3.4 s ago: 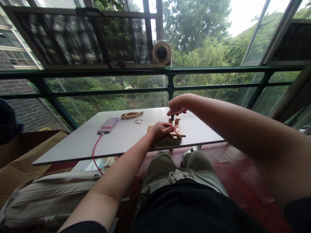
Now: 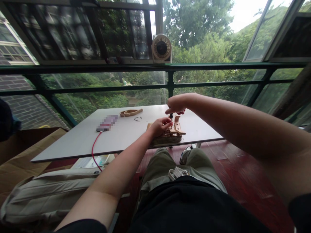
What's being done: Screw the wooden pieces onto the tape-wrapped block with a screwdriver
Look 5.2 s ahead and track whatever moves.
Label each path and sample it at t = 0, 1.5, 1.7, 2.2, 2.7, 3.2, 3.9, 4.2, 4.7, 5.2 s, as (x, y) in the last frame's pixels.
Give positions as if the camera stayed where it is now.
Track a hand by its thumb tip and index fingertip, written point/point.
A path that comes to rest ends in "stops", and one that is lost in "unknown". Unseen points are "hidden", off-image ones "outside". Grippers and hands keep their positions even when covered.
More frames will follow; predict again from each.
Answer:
right hand: (166, 115)/(176, 115) (171, 115)/(166, 111) (175, 112)/(171, 112) (169, 113)/(176, 111) (166, 112)/(177, 113) (170, 114)/(168, 110) (168, 110)/(177, 108) (166, 110)/(177, 110) (175, 112)/(169, 111) (170, 111)/(180, 111)

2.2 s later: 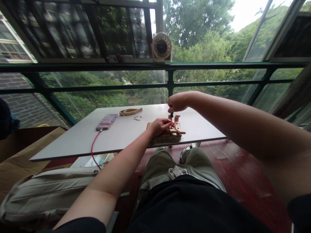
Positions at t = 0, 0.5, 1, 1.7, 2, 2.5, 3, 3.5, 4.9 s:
right hand: (169, 112)/(176, 110) (166, 112)/(176, 113) (170, 113)/(167, 109) (167, 109)/(177, 107) (166, 109)/(177, 109) (175, 111)/(169, 110) (170, 110)/(179, 111) (165, 110)/(176, 110) (167, 114)/(177, 113)

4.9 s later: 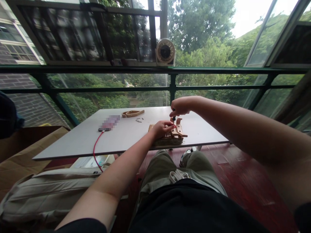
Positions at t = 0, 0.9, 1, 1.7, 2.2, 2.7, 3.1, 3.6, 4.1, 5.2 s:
right hand: (170, 117)/(180, 116) (174, 114)/(180, 115) (174, 114)/(181, 115) (169, 113)/(178, 113) (174, 113)/(174, 112) (172, 112)/(181, 112) (168, 113)/(178, 110) (177, 115)/(171, 114) (171, 116)/(178, 114) (175, 118)/(174, 116)

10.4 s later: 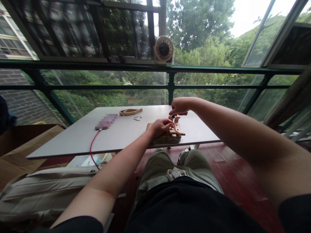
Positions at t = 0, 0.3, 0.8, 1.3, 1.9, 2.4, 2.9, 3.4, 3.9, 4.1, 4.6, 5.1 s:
right hand: (170, 116)/(182, 117) (170, 115)/(181, 117) (175, 117)/(175, 117) (172, 117)/(181, 116) (172, 116)/(181, 116) (172, 117)/(180, 117) (174, 117)/(176, 117) (172, 117)/(180, 116) (174, 119)/(172, 115) (174, 116)/(173, 116) (168, 116)/(174, 114) (169, 115)/(178, 116)

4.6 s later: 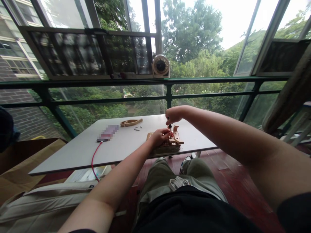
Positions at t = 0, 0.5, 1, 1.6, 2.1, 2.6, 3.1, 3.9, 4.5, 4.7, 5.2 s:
right hand: (167, 126)/(172, 123) (168, 124)/(176, 125) (174, 124)/(168, 122) (167, 124)/(174, 123) (166, 124)/(175, 124) (168, 127)/(171, 123) (170, 125)/(177, 125) (165, 124)/(175, 124) (172, 124)/(168, 122) (171, 123)/(173, 124) (169, 123)/(177, 123)

